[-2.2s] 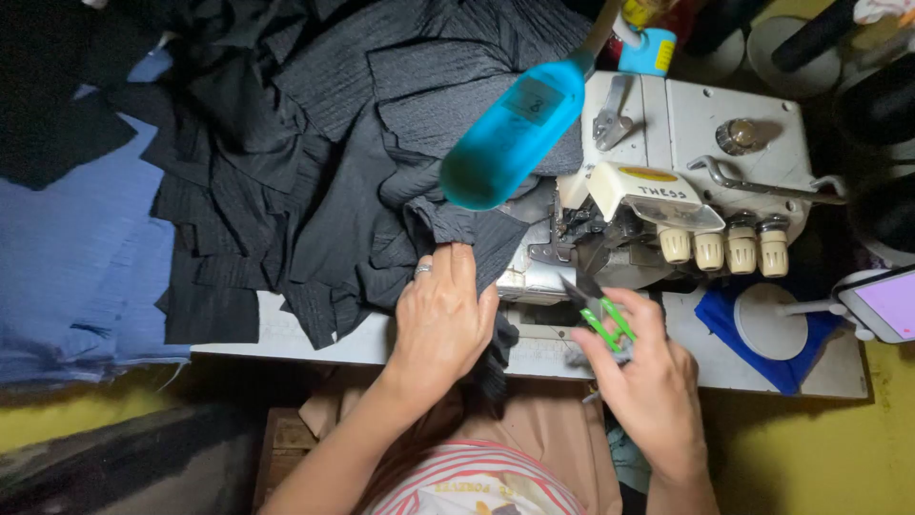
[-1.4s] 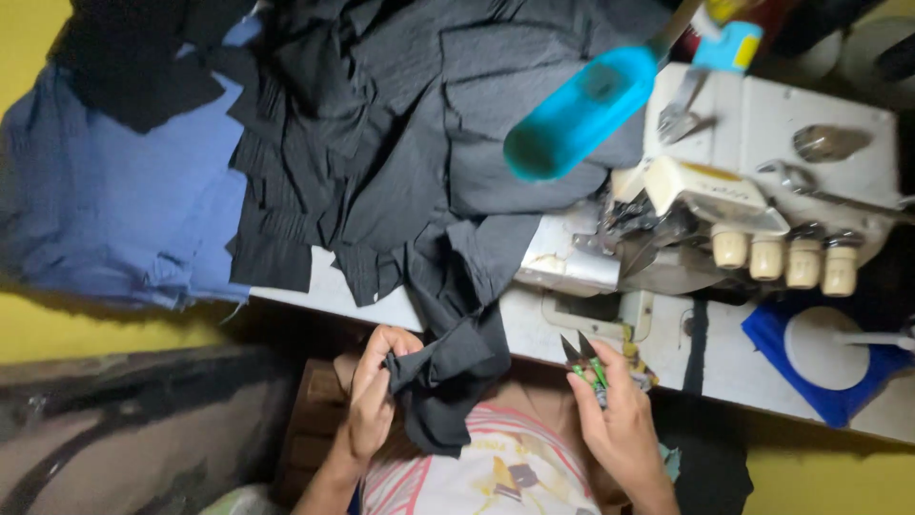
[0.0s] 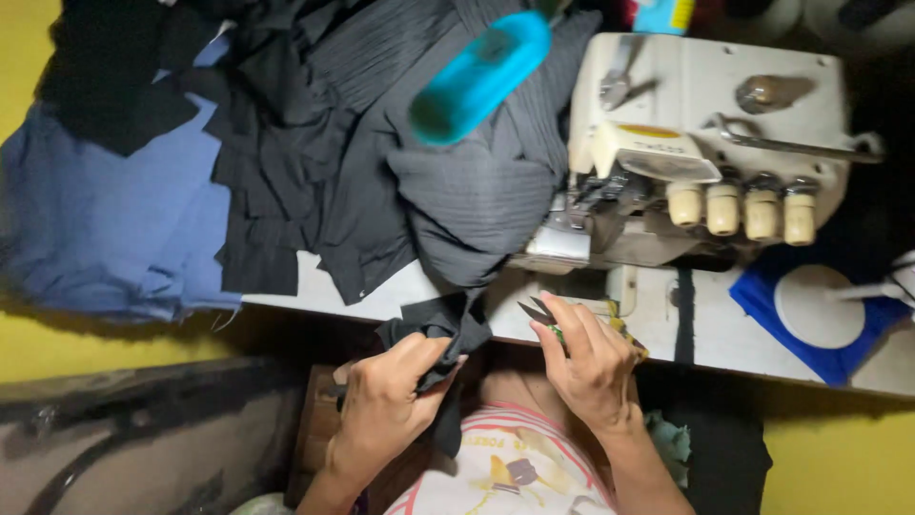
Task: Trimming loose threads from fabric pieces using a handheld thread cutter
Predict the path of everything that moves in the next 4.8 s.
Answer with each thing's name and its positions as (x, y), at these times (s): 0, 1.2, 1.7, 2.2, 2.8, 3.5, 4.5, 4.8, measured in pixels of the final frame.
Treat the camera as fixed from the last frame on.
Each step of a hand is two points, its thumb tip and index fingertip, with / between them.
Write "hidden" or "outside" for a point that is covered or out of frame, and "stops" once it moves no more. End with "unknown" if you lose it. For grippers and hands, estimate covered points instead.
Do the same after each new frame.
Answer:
green-handled thread cutter: (550, 323) (595, 376) (566, 384) (555, 362) (435, 333) (463, 230) (587, 337) (560, 409)
black fabric piece: (440, 351) (387, 367) (436, 393) (436, 393) (436, 393) (436, 393) hidden hidden
black fabric piece: (472, 207) (472, 207) (472, 207) (420, 254) (409, 310) (411, 278) (412, 348) (420, 382)
left hand: (456, 365)/(453, 349) (227, 401)/(230, 400) (514, 301)/(537, 284) (402, 331)/(403, 326) (402, 366)/(401, 356) (416, 280)/(410, 275) (224, 360)/(223, 351) (347, 436)/(349, 395)
right hand: (535, 319)/(546, 299) (557, 364)/(569, 371) (532, 400)/(532, 365) (523, 381)/(524, 335) (433, 343)/(430, 313) (461, 240)/(466, 219) (549, 328)/(565, 330) (551, 416)/(538, 414)

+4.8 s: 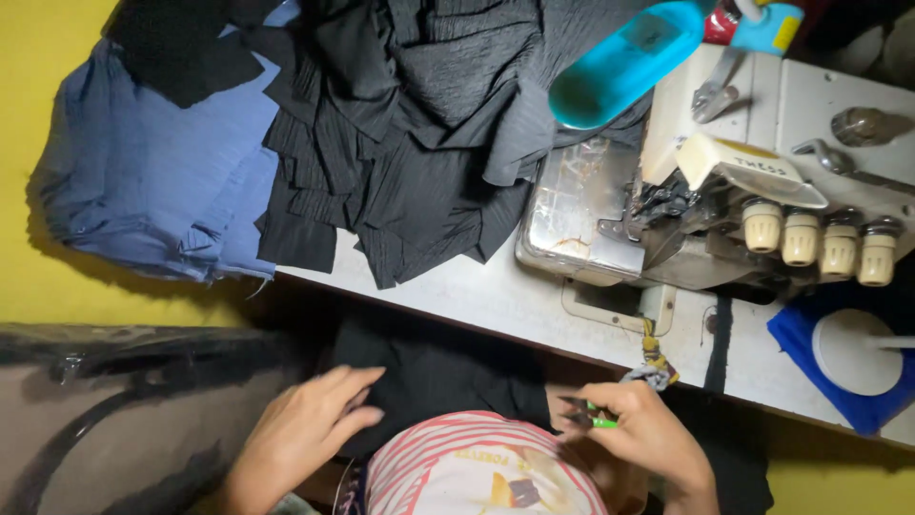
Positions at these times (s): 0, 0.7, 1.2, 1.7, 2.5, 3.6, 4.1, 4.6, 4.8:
green-handled thread cutter: (593, 416) (601, 384) (458, 302) (471, 173) (439, 200) (562, 409) (581, 414) (534, 408) (490, 412)
black fabric piece: hidden (455, 85) (399, 220) (400, 235) (401, 248) (404, 392) stops
left hand: (375, 416)/(380, 375) (345, 29)/(346, 36) (365, 318)/(353, 312) (360, 174)/(356, 165) (397, 207)/(404, 198) (364, 481)/(353, 459) (431, 101)/(405, 55) unknown
right hand: (584, 421)/(571, 418) (570, 380)/(572, 365) (447, 306)/(453, 277) (454, 175)/(464, 141) (418, 226)/(434, 205) (567, 415)/(567, 401) (547, 415)/(550, 399) (500, 415)/(496, 399) (464, 424)/(457, 408)

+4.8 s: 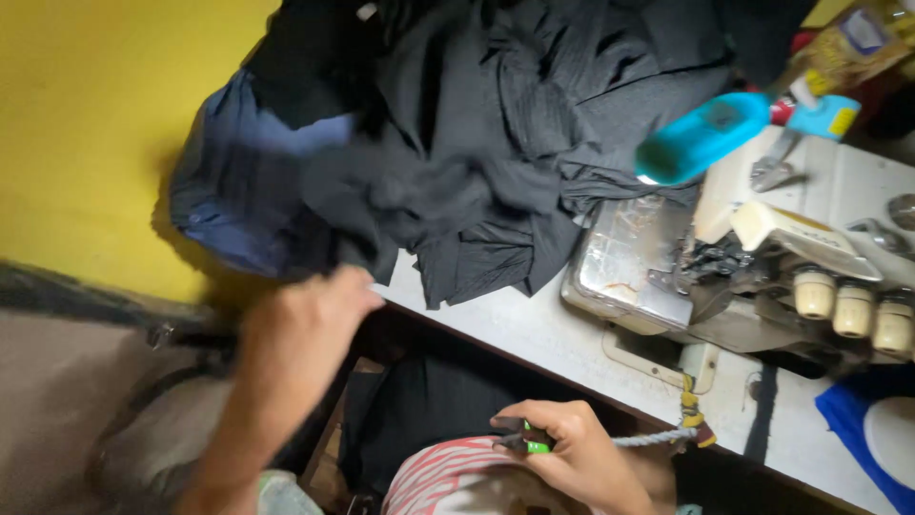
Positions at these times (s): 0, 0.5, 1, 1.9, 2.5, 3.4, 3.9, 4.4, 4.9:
green-handled thread cutter: (528, 439) (510, 398) (525, 390) (414, 210) (413, 147) (660, 376) (630, 423) (638, 415) (607, 427)
black fabric piece: (422, 186) (446, 237) (413, 276) (400, 276) (412, 249) (447, 362) (459, 384) (454, 412) (454, 412)
left hand: (372, 289)/(355, 292) (389, 210)/(353, 188) (401, 334)/(384, 335) (359, 226)/(345, 215) (375, 184)/(370, 186) (324, 397)/(315, 333) (336, 380)/(339, 375) (394, 157)/(378, 112) unknown
right hand: (501, 446)/(496, 431) (479, 406)/(480, 386) (490, 400)/(492, 374) (409, 205)/(418, 195) (416, 156)/(412, 133) (591, 358)/(606, 367) (604, 412)/(607, 415) (618, 410)/(597, 405) (587, 420)/(573, 375)

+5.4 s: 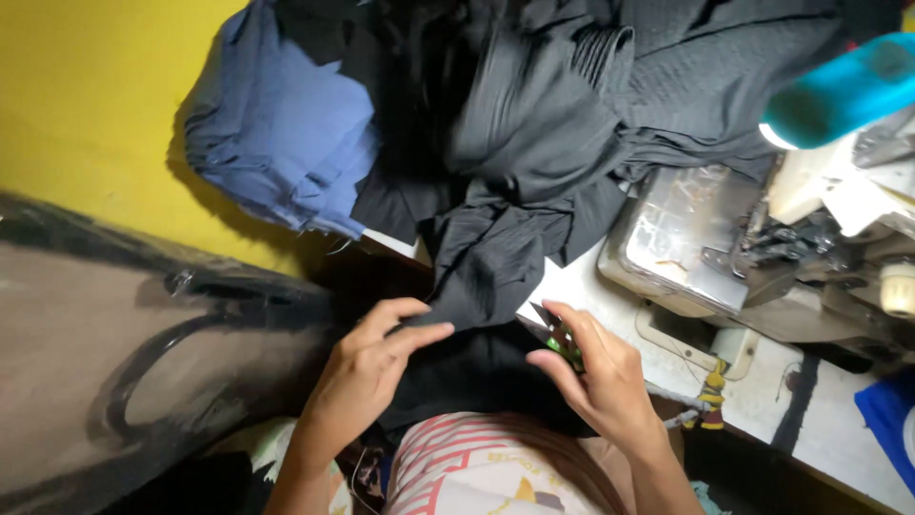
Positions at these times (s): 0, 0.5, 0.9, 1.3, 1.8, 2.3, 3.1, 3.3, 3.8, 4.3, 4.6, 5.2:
green-handled thread cutter: (558, 336) (447, 297) (463, 242) (632, 213) (476, 310) (454, 303) (484, 251) (453, 299) (457, 284) (600, 335) (671, 361) (695, 367)
black fabric piece: (486, 265) (425, 300) (447, 285) (435, 285) (430, 320) (437, 330) (422, 313) (418, 319) (410, 328) (431, 396) (455, 356) (475, 336)
left hand: (413, 339)/(446, 328) (393, 348)/(417, 346) (437, 318)/(431, 327) (394, 313)/(393, 317) (424, 339)/(420, 265) (439, 345)/(442, 260) (399, 375)/(393, 279) (402, 374)/(396, 279) (405, 371)/(403, 271) (234, 446)/(234, 369) (313, 313)/(319, 284) (314, 307)/(333, 296)
right hand: (540, 348)/(545, 306) (443, 301)/(436, 268) (464, 251)/(465, 192) (626, 211)/(653, 204) (480, 317)/(474, 281) (472, 312)/(455, 290) (472, 251)/(462, 221) (452, 301)/(439, 272) (446, 292)/(442, 248) (682, 428)/(688, 418) (636, 350)/(651, 359) (658, 346)/(670, 343)

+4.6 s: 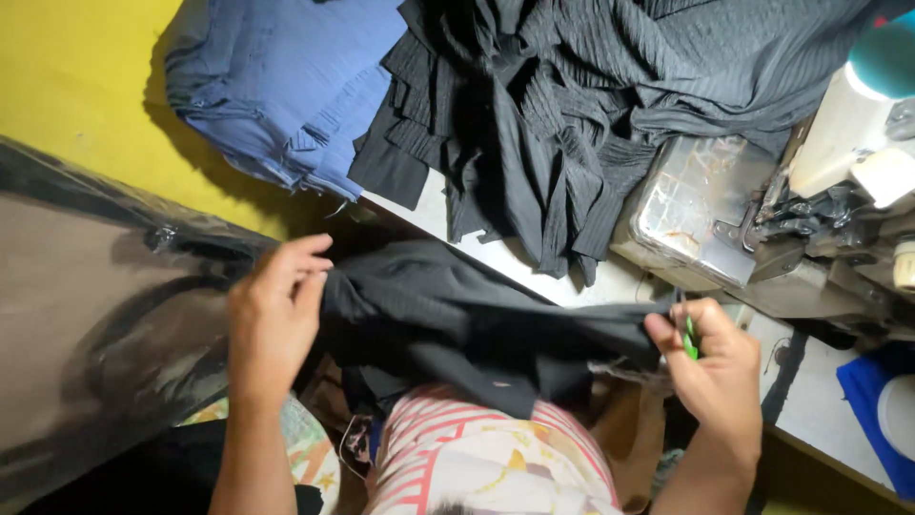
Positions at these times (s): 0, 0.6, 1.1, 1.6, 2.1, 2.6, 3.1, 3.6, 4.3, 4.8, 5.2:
green-handled thread cutter: (688, 333) (710, 339) (620, 404) (582, 373) (525, 268) (477, 189) (462, 96) (627, 366) (644, 432) (648, 393) (620, 376)
black fabric piece: (479, 322) (498, 302) (464, 346) (464, 346) (464, 346) (464, 346) (464, 346) hidden hidden hidden hidden
black fabric piece: hidden hidden hidden (544, 168) (463, 217) (448, 243) (459, 220) (493, 305) (514, 342) stops
black fabric piece: hidden hidden hidden hidden hidden hidden hidden hidden hidden outside (499, 17)
left hand: (320, 275)/(327, 243) (320, 268)/(341, 257) (399, 353)/(413, 337) (489, 110)/(487, 112) (400, 268)/(398, 271) (388, 231)/(394, 228) (435, 159)/(419, 153) (407, 322)/(421, 312) (425, 353)/(433, 328) outside (560, 162)/(550, 93)
right hand: (652, 322)/(667, 331) (672, 318)/(686, 315) (602, 415)/(613, 411) (544, 377)/(531, 341) (494, 283)/(537, 207) (466, 189)/(466, 159) (467, 112)/(466, 90) (608, 354)/(613, 365) (617, 453)/(622, 436) (621, 401)/(616, 381) (586, 386)/(587, 366)

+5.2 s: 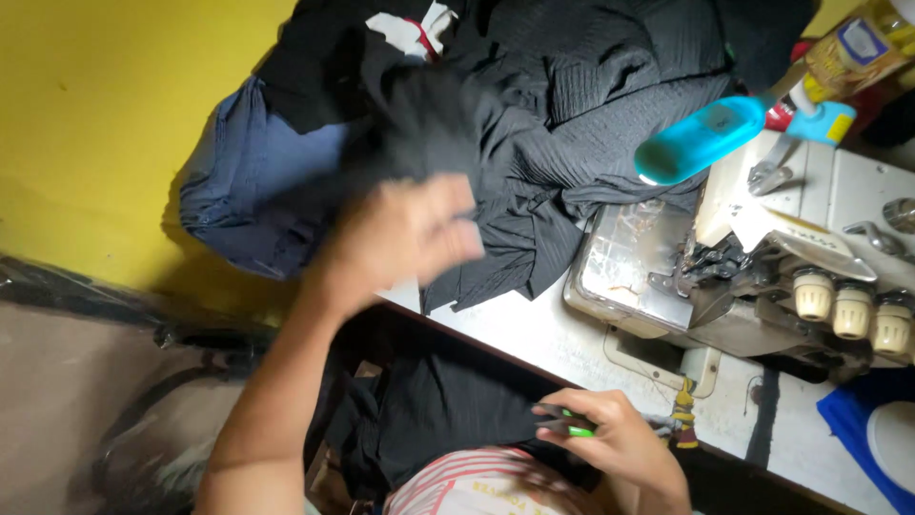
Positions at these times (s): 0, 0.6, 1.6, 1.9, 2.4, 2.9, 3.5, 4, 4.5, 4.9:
green-handled thread cutter: (569, 423) (450, 255) (511, 192) (511, 272) (463, 341) (576, 338) (521, 351) (647, 399) (632, 476) (627, 465)
black fabric piece: (415, 143) (421, 273) (442, 257) (441, 275) (433, 279) (459, 284) (459, 285) (464, 418) (489, 409) (489, 409)
heap of black ribbed fabric: (558, 129) (558, 129) (558, 129) (558, 129) (558, 129) (558, 129) (558, 129) (558, 129) (558, 129) (519, 143)
left hand: (477, 242)/(467, 189) (409, 291)/(404, 284) (391, 269)/(394, 269) (411, 290)/(412, 290) (415, 329)/(417, 326) (472, 334)/(496, 307) (472, 333)/(487, 327) (314, 351)/(319, 341) (433, 423)/(440, 397) (525, 197)/(526, 200)
right hand: (539, 437)/(540, 416) (464, 268)/(452, 246) (521, 201)/(531, 203) (491, 296)/(511, 226) (467, 354)/(469, 321) (566, 343)/(581, 322) (510, 349)/(522, 307) (615, 391)/(636, 415) (600, 486)/(613, 486) (582, 470)/(582, 460)

